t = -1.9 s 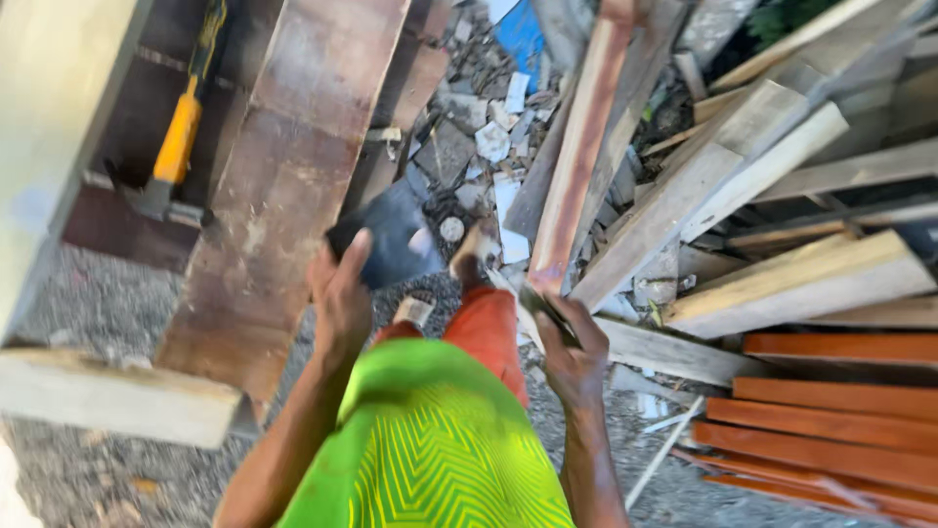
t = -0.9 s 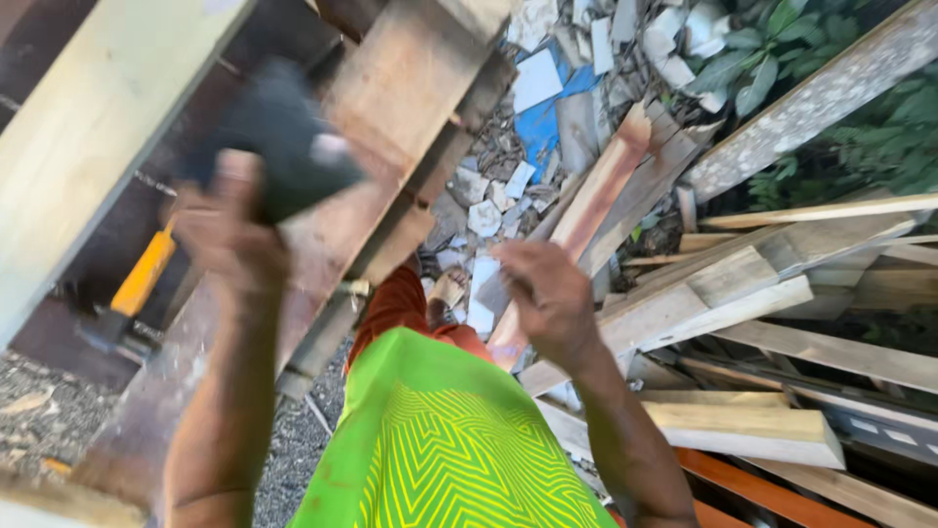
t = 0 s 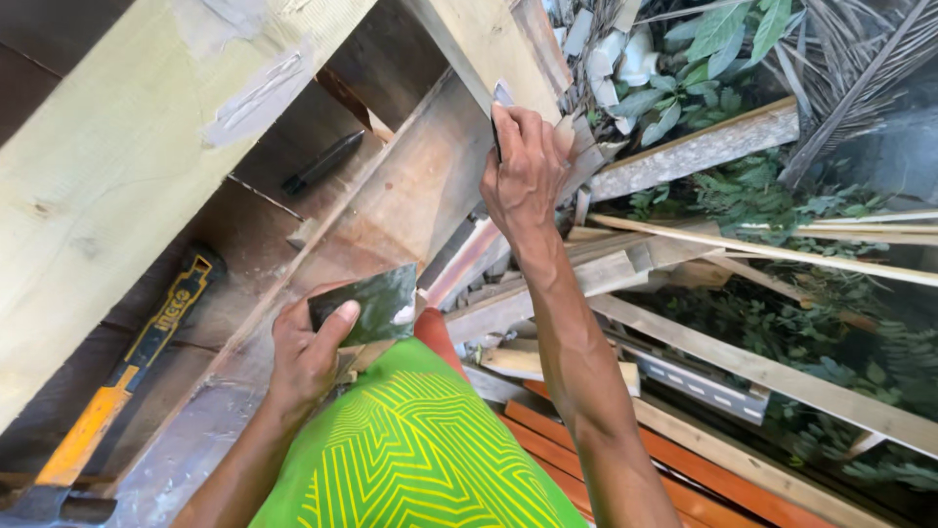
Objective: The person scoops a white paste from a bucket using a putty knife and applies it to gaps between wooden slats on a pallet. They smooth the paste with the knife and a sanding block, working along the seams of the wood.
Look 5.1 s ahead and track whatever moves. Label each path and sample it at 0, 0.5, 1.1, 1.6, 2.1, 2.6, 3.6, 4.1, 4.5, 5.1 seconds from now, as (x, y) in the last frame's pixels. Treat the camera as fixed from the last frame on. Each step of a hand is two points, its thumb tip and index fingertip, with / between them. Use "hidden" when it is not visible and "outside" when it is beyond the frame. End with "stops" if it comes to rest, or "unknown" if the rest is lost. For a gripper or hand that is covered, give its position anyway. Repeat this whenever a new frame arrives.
wide metal putty scraper: (369, 305) (376, 297) (411, 202) (420, 204) (379, 249) (387, 271) (392, 305) (480, 238) (526, 180) (618, 106)
metal putty scraper with black grip: (500, 117) (493, 145) (482, 233) (477, 232) (518, 140) (498, 148) (590, 18) (657, 133) (717, 89) outside
left hand: (351, 311)/(362, 295) (360, 294)/(371, 280) (392, 200)/(403, 198) (404, 203)/(415, 205) (361, 249)/(371, 243) (368, 272)/(379, 269) (376, 308)/(377, 294) (455, 239)/(444, 226) (502, 181)/(496, 161) (602, 123)/(582, 75)
right hand: (501, 151)/(498, 107) (502, 172)/(500, 130) (491, 256)/(475, 231) (477, 266)/(454, 241) (527, 167)/(521, 123) (509, 175)/(497, 137) (607, 65)/(579, 73) (673, 131)/(664, 101) (716, 88)/(719, 66) (853, 26)/(796, 67)

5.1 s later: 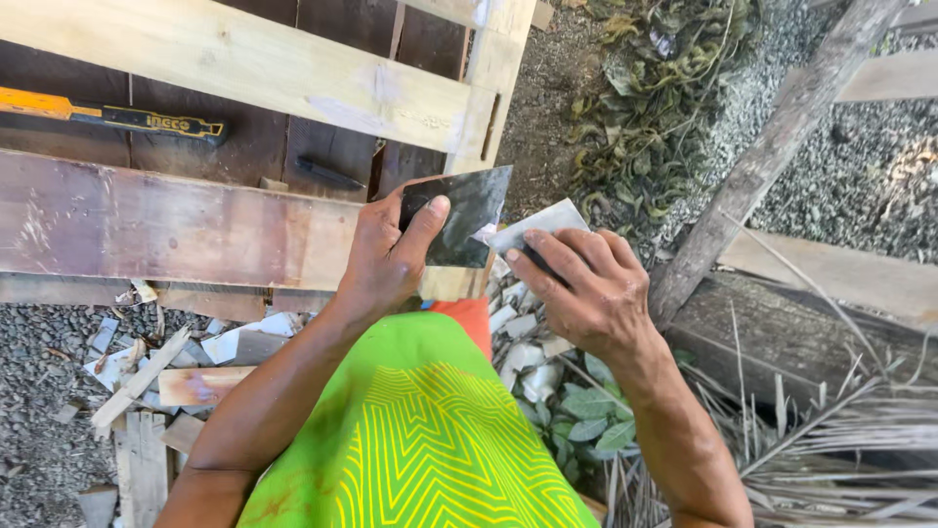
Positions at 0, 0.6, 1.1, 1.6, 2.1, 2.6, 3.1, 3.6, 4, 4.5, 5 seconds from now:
wide metal putty scraper: (456, 216) (497, 195) (494, 259) (511, 248) (526, 241) (510, 247) (501, 228) (488, 195) (548, 215) (409, 277) (329, 311)
metal putty scraper with black grip: (541, 238) (616, 66) outside outside (569, 9) outside (555, 79) (579, 164) (599, 234) (503, 306) (406, 313)
left hand: (443, 204)/(456, 197) (473, 178)/(479, 175) (473, 252)/(472, 238) (492, 246)/(486, 233) (503, 240)/(505, 229) (491, 245)/(492, 234) (481, 227)/(485, 216) (466, 194)/(463, 180) (515, 210)/(521, 193) (388, 270)/(396, 254) (294, 308)/(295, 292)
right hand: (547, 278)/(514, 255) (632, 98)/(594, 91) outside outside (586, 39)/(547, 34) (547, 24)/(524, 7) (530, 85)/(501, 85) (574, 213)/(560, 188) (587, 205)/(570, 202) (480, 267)/(482, 262) (407, 321)/(400, 300)

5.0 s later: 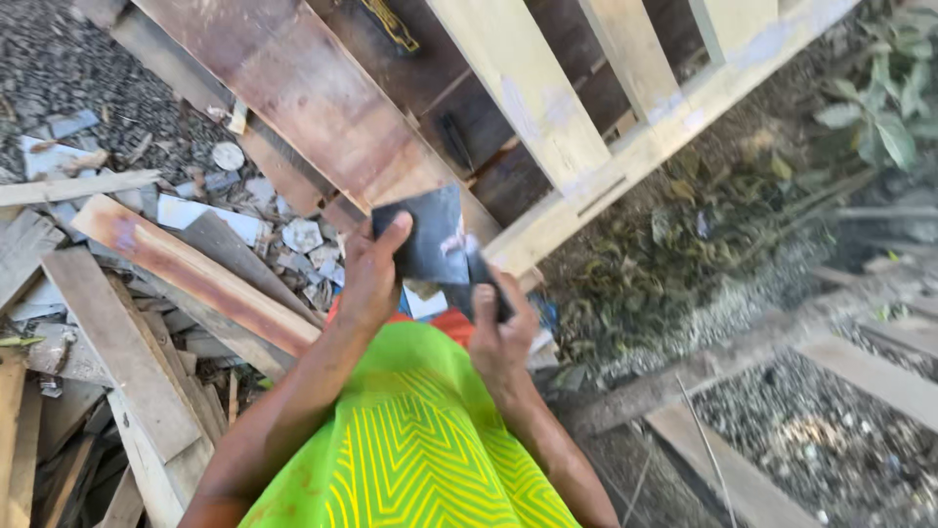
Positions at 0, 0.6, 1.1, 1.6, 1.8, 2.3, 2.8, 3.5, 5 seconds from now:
wide metal putty scraper: (422, 236) (451, 211) (546, 200) (468, 146) (416, 169) (381, 223) (387, 238) (439, 224) (178, 246)
metal putty scraper with black grip: (485, 282) (564, 274) (599, 238) (589, 165) (586, 142) (583, 172) (578, 169) (564, 207) (404, 332)
left hand: (401, 212)/(403, 199) (437, 194)/(440, 188) (543, 184)/(544, 189) (451, 145)/(450, 139) (395, 164)/(397, 163) (360, 221)/(364, 223) (364, 236)/(364, 234) (424, 217)/(422, 200) (145, 238)/(161, 214)
right hand: (484, 288)/(485, 267) (557, 271)/(567, 254) (593, 272)/(593, 237) (589, 235)/(571, 212) (607, 156)/(580, 139) (612, 175)/(584, 162) (610, 175)/(585, 166) (559, 221)/(561, 192) (416, 300)/(407, 304)

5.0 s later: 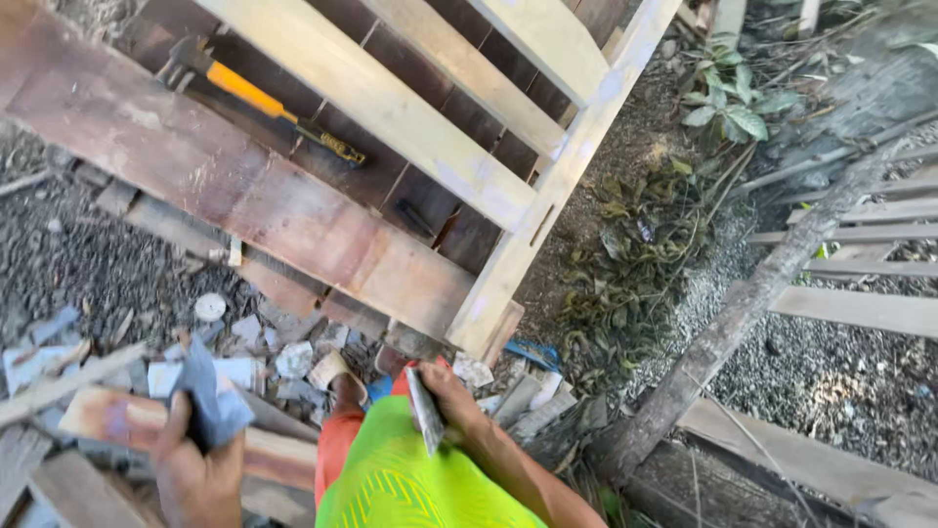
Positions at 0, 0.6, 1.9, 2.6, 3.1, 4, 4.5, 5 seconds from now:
wide metal putty scraper: (210, 396) (243, 402) (107, 456) outside outside outside outside outside
metal putty scraper with black grip: (424, 408) (380, 401) (240, 293) outside outside outside outside (12, 12)
left hand: (181, 397)/(191, 373) (216, 405)/(226, 387) (64, 477)/(75, 461) outside outside outside outside outside
right hand: (425, 374)/(419, 382) (387, 393)/(387, 381) (243, 283)/(239, 275) outside outside outside outside (15, 8)/(50, 4)

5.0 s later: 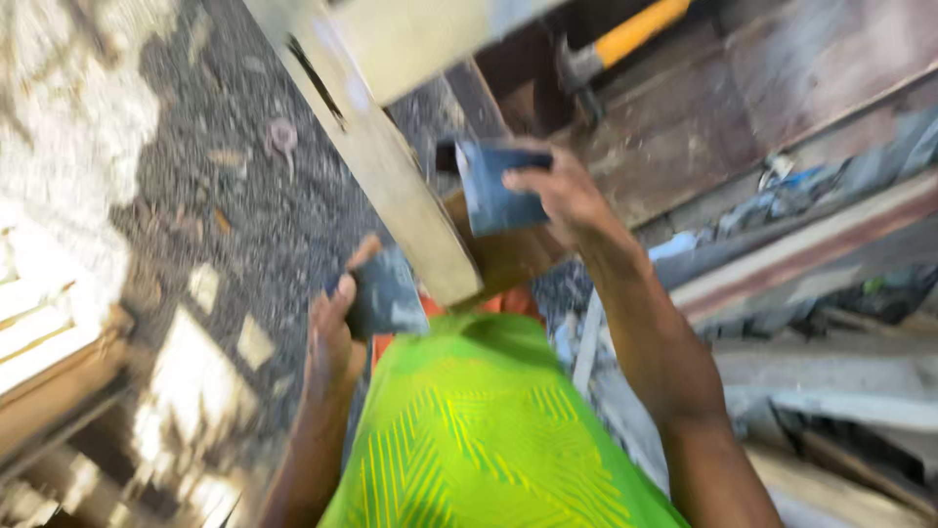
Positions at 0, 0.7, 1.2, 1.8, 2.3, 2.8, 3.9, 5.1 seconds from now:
wide metal putty scraper: (381, 292) (380, 268) (375, 273) (366, 261) (365, 279) (359, 272) (373, 236) (296, 264)
metal putty scraper with black grip: (501, 186) (443, 166) (431, 171) (463, 166) (434, 161) (441, 166) (417, 235) (382, 313)
left hand: (350, 283)/(369, 251) (353, 245)/(372, 226) (345, 245)/(372, 241) (342, 228)/(370, 219) (335, 249)/(366, 250) (329, 242)/(357, 250) (333, 218)/(353, 194) (262, 239)/(303, 226)
right hand: (508, 180)/(491, 151) (462, 179)/(439, 155) (441, 190)/(423, 154) (473, 182)/(454, 149) (461, 208)/(437, 169) (462, 183)/(439, 150) (433, 281)/(411, 261) (367, 262)/(391, 249)

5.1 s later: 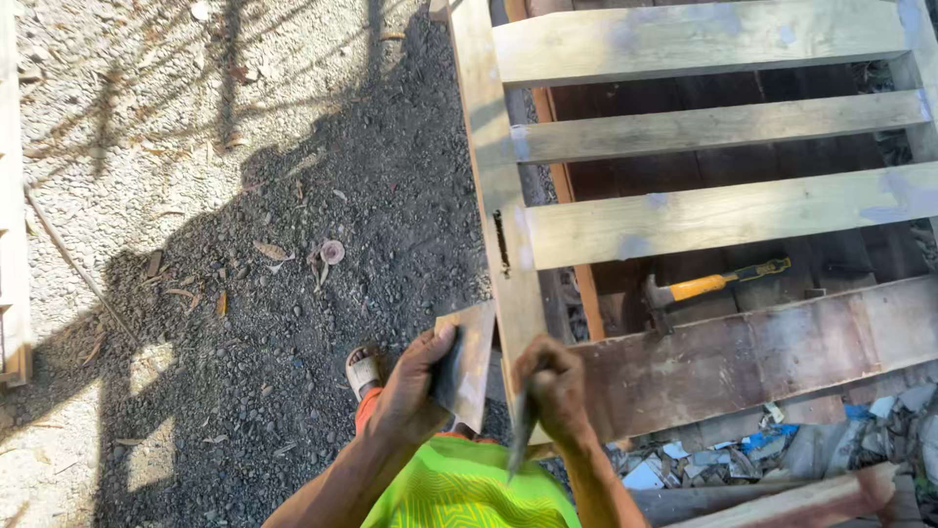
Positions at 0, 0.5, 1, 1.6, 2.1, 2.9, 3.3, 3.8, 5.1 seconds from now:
wide metal putty scraper: (463, 364) (300, 314) (186, 293) (172, 282) (271, 318) (232, 260) (213, 264) (242, 249) (252, 253)
metal putty scraper with black grip: (522, 425) (355, 306) (252, 295) (267, 363) (318, 404) (329, 373) (430, 315) (457, 321) (475, 302)
left hand: (452, 336)/(476, 337) (279, 288)/(319, 290) (150, 280)/(188, 277) (150, 267)/(188, 272) (237, 312)/(261, 320) (208, 239)/(228, 252) (211, 247)/(222, 259) (242, 232)/(248, 239) (262, 230)/(276, 235)
right hand: (540, 377)/(532, 377) (353, 290)/(350, 298) (254, 283)/(253, 297) (286, 324)/(294, 339) (328, 405)/(347, 401) (330, 380)/(339, 384) (421, 309)/(425, 297) (454, 318)/(453, 289) (462, 288)/(466, 270)

